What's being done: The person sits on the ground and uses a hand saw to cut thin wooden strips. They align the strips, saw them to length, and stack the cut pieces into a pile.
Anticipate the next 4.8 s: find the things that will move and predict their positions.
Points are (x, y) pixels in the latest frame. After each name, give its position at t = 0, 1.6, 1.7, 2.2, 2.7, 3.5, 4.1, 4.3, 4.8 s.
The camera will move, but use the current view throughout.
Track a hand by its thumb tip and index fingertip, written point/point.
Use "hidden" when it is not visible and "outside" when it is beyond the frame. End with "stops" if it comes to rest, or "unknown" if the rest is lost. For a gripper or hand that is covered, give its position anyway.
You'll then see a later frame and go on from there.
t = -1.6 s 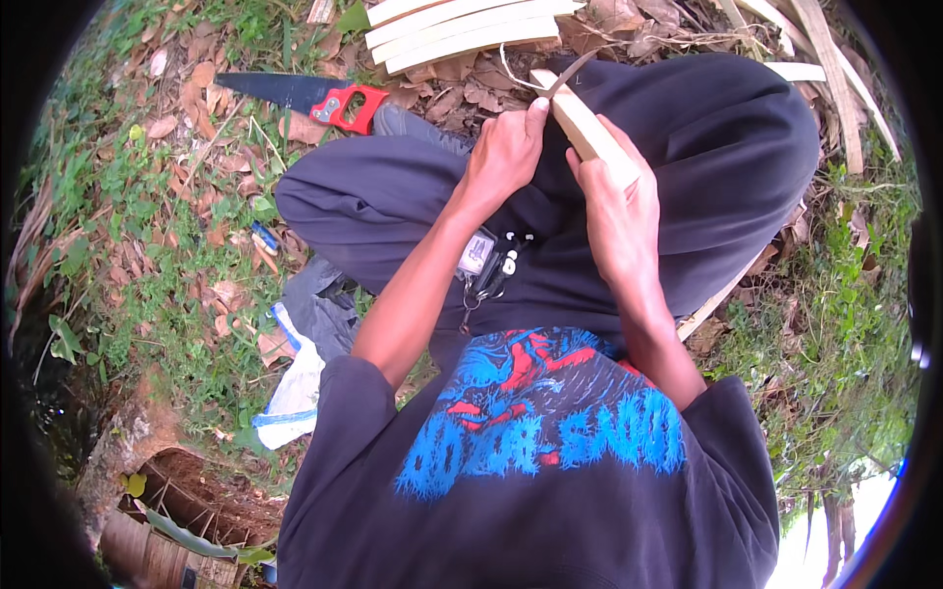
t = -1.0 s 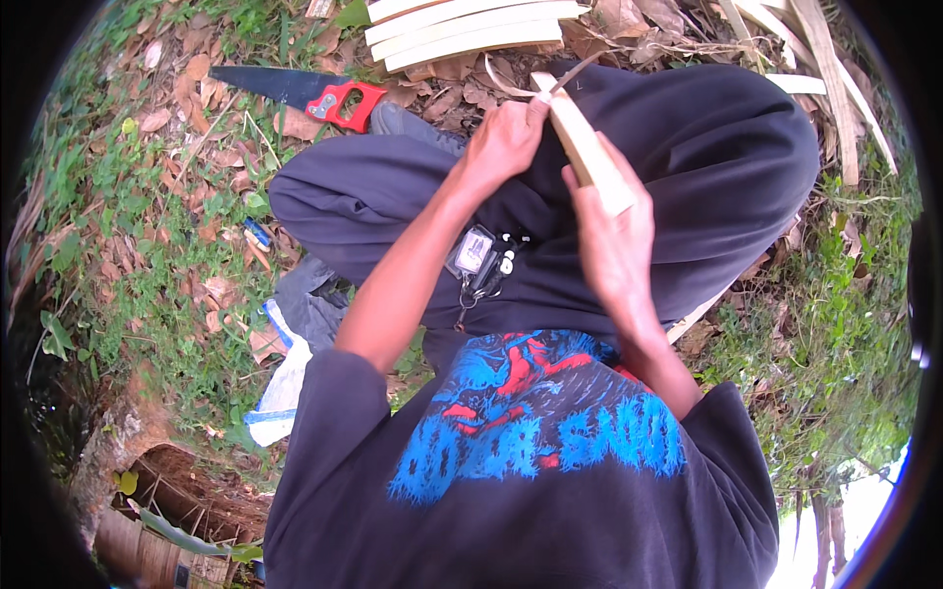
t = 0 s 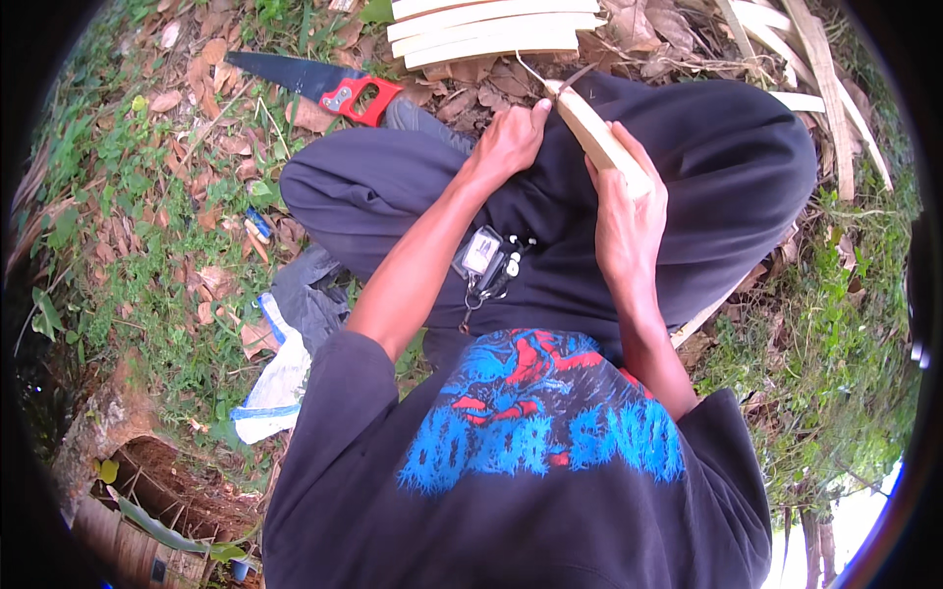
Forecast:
short bamboo strip with dark bark side: (597, 137) (547, 125) (553, 130) (567, 123) (554, 122) (526, 91) (539, 76) (522, 77) (515, 110)
curved knife with wooden handle: (551, 99) (502, 36) (511, 36) outside (500, 75) (430, 4) outside (421, 42) outside
left hand: (544, 100)/(528, 130) (503, 47)/(490, 56) (506, 45)/(492, 54) outside/(325, 9) (497, 77)/(483, 101) (421, 7)/(427, 53) (268, 4)/(290, 44) (428, 47)/(425, 62) outside/(343, 22)
right hand: (601, 155)/(612, 129) (577, 110)/(545, 112) (539, 100)/(512, 120) (577, 81)/(544, 103) (559, 116)/(536, 135) (531, 104)/(519, 135) (551, 104)/(522, 136) (541, 84)/(514, 124) (536, 125)/(511, 164)

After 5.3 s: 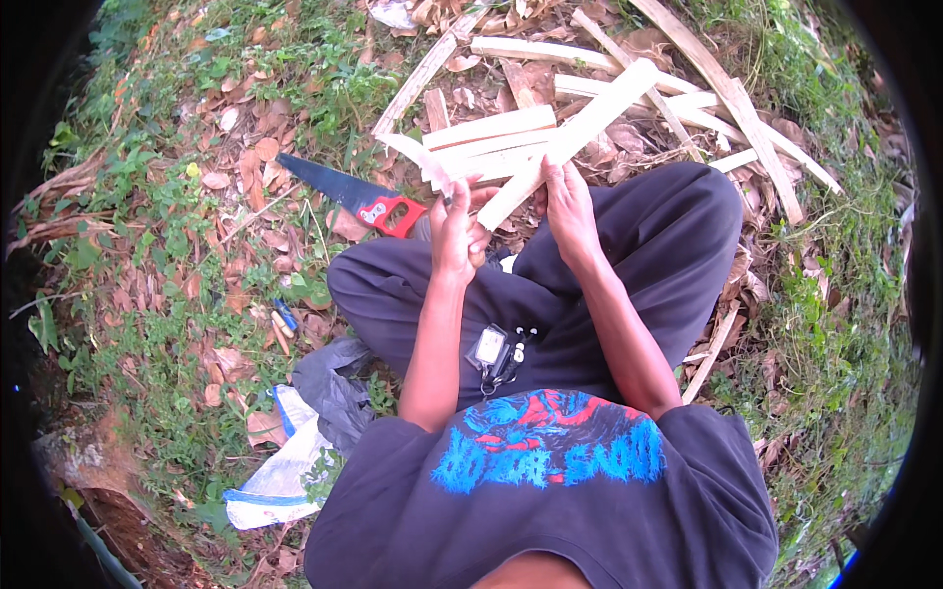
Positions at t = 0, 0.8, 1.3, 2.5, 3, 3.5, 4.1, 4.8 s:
short bamboo strip with dark bark side: (567, 143) (514, 229) (512, 210) (527, 208) (530, 192) (532, 199) (518, 197) (529, 201)
curved knife with wooden handle: (443, 183) (370, 154) (467, 150) (495, 175) (473, 157) (500, 151) (446, 172) (403, 139)
left hand: (470, 184)/(480, 187) (377, 155)/(385, 177) (463, 156)/(452, 171) (492, 174)/(481, 186) (470, 161)/(458, 182) (497, 156)/(482, 168) (451, 174)/(441, 196) (403, 141)/(395, 164)
right hand: (550, 158)/(533, 174) (521, 231)/(499, 243) (513, 205)/(503, 235) (526, 201)/(519, 227) (531, 186)/(520, 214) (530, 197)/(521, 223) (524, 199)/(515, 229) (532, 202)/(526, 232)

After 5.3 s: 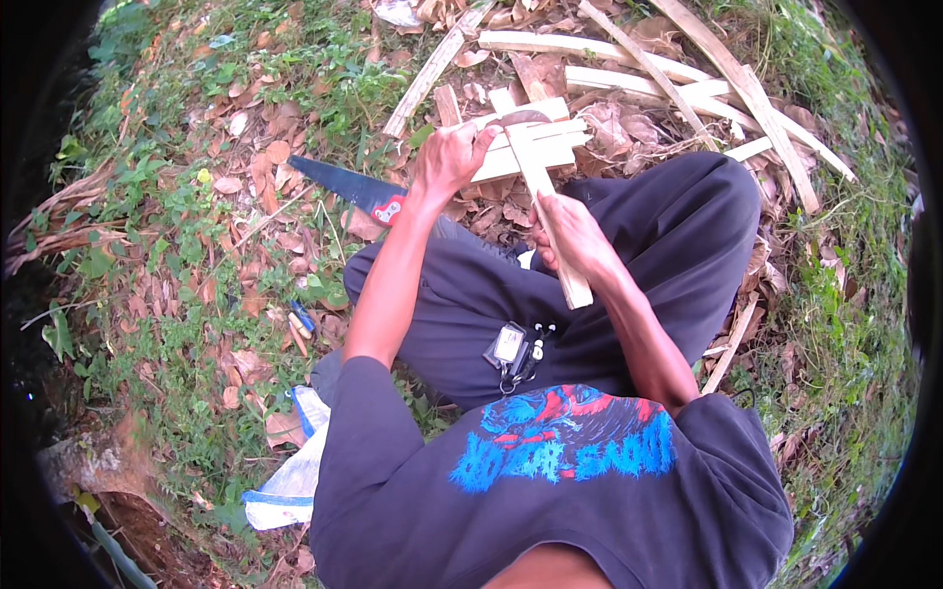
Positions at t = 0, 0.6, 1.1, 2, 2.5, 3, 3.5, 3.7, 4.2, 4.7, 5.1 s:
short bamboo strip with dark bark side: (541, 194) (540, 207) (553, 206) (550, 208) (538, 219) (537, 223) (542, 223) (541, 228) (531, 158) (464, 105) (479, 106)
curved knife with wooden handle: (495, 124) (493, 162) (369, 140) (372, 142) (441, 138) (503, 196) (457, 175) (477, 146) (378, 148) hidden hidden
left hand: (484, 122)/(464, 146) (495, 165)/(468, 186) (370, 143)/(367, 171) (373, 143)/(374, 165) (441, 134)/(426, 162) (504, 201)/(481, 213) (458, 179)/(450, 201) (474, 152)/(454, 178) (390, 149)/(375, 154) (413, 106)/(392, 96) (444, 117)/(434, 107)
right hand: (544, 193)/(535, 224) (548, 211)/(542, 245) (560, 210)/(550, 244) (559, 216)/(552, 247) (545, 232)/(539, 265) (546, 221)/(538, 255) (550, 223)/(542, 254) (549, 231)/(544, 263) (544, 212)/(530, 188) (526, 109)/(506, 80) (528, 107)/(510, 85)

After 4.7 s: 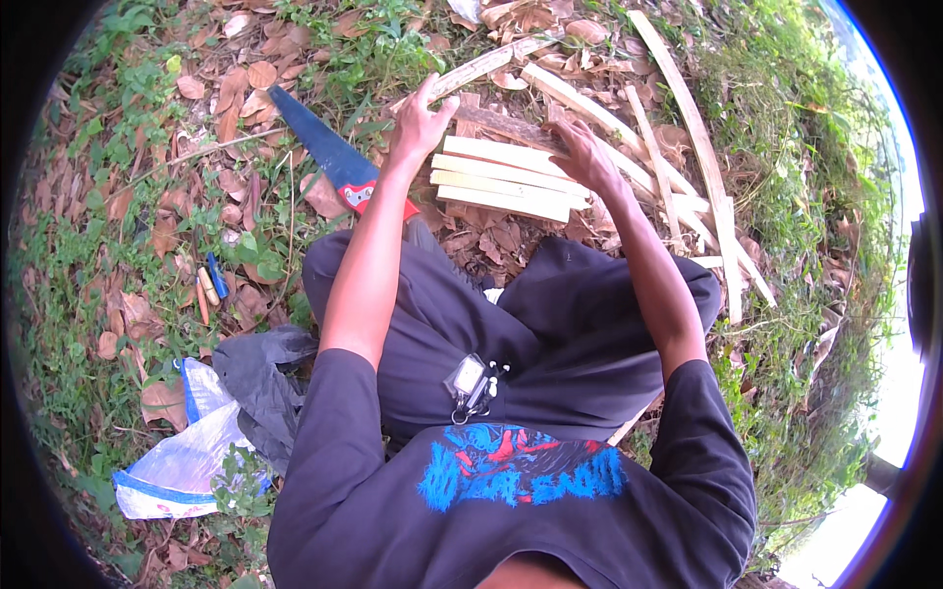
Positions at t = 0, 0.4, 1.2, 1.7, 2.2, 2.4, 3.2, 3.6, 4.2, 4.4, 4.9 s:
short bamboo strip with dark bark side: (501, 125) (503, 134) (493, 144) (497, 146) (504, 148) (504, 147) (495, 141) (499, 141) (497, 143) (499, 144) (512, 145)
left hand: (456, 100)/(434, 77) (465, 124)/(459, 108) (454, 133)/(446, 126) (465, 135)/(464, 127) (487, 141)/(487, 109) (487, 140)/(486, 113) (445, 125)/(452, 125) (452, 125)/(451, 128) (454, 131)/(450, 127) stops
right hand: (553, 158)/(551, 125) (547, 155)/(542, 128) (541, 148)/(536, 135) (543, 151)/(534, 138) (539, 150)/(535, 134) (537, 151)/(535, 134) (544, 148)/(546, 137) (549, 149)/(548, 141) (545, 151)/(553, 145) (544, 152)/(552, 144) (576, 147)/(581, 146)

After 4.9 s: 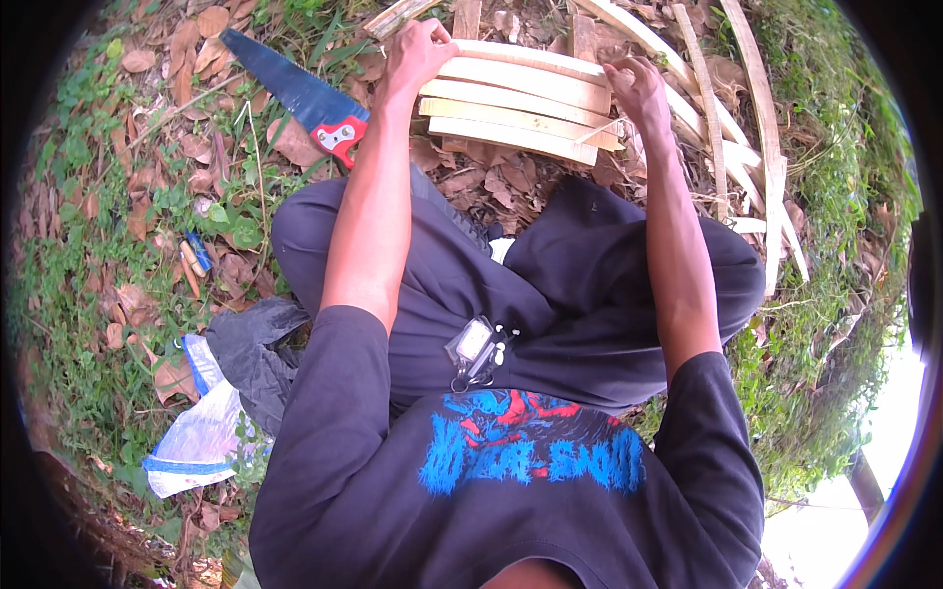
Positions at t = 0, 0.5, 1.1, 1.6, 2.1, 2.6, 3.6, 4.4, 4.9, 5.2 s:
short bamboo strip with dark bark side: (528, 57) (531, 55) (527, 50) (531, 34) (530, 36) (529, 25) outside stops
long wide bamboo strip: (765, 103) (765, 103) (765, 103) (765, 103) (765, 103) (765, 103) (765, 103) (765, 103) (765, 103) (784, 131)
left hand: (454, 47)/(442, 41) (420, 38)/(406, 37) (424, 87)/(412, 66) (424, 84)/(415, 68) (425, 85)/(415, 70) (415, 82)/(412, 70) (425, 79)/(415, 66) (422, 83)/(410, 72) stops
right hand: (609, 67)/(615, 65) (630, 74)/(634, 74) (620, 76)/(619, 65) (624, 67)/(623, 68) (611, 73)/(622, 70) (616, 50)/(614, 55) (667, 72)/(672, 64) (726, 146)/(726, 139) (720, 175)/(724, 151) (757, 175)/(760, 158)

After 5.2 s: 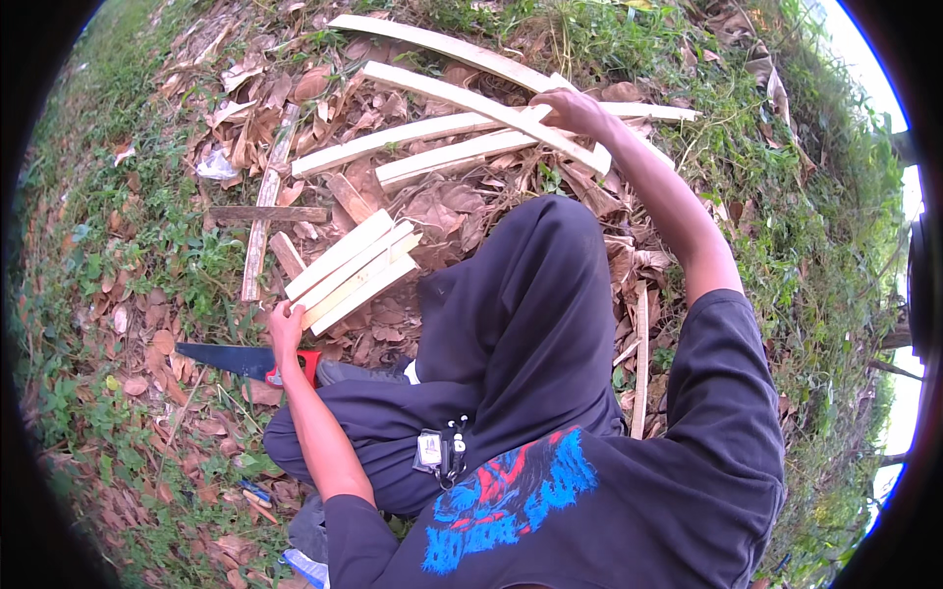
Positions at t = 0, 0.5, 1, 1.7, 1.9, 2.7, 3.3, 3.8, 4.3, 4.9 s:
long wide bamboo strip: (508, 68) (501, 71) (491, 61) (349, 192) (230, 302) (247, 290) (243, 292) (194, 291) (299, 243) (321, 233)
left hand: (301, 305)/(293, 302) (299, 307)/(292, 304) (301, 307)/(293, 302) (275, 258)/(285, 252) (204, 290)/(222, 274) (191, 347)/(199, 345) (192, 347)/(201, 344) (239, 246)/(252, 239) (311, 249)/(322, 249) (357, 550)/(329, 542)
right hand: (546, 116)/(534, 103) (599, 139)/(614, 119) (614, 120)/(618, 102) (632, 153)/(643, 136) (492, 141)/(502, 112) (338, 214)/(335, 193) (355, 193)/(369, 180) (450, 39)/(457, 28) (386, 160)/(382, 133) (380, 164)/(363, 138)

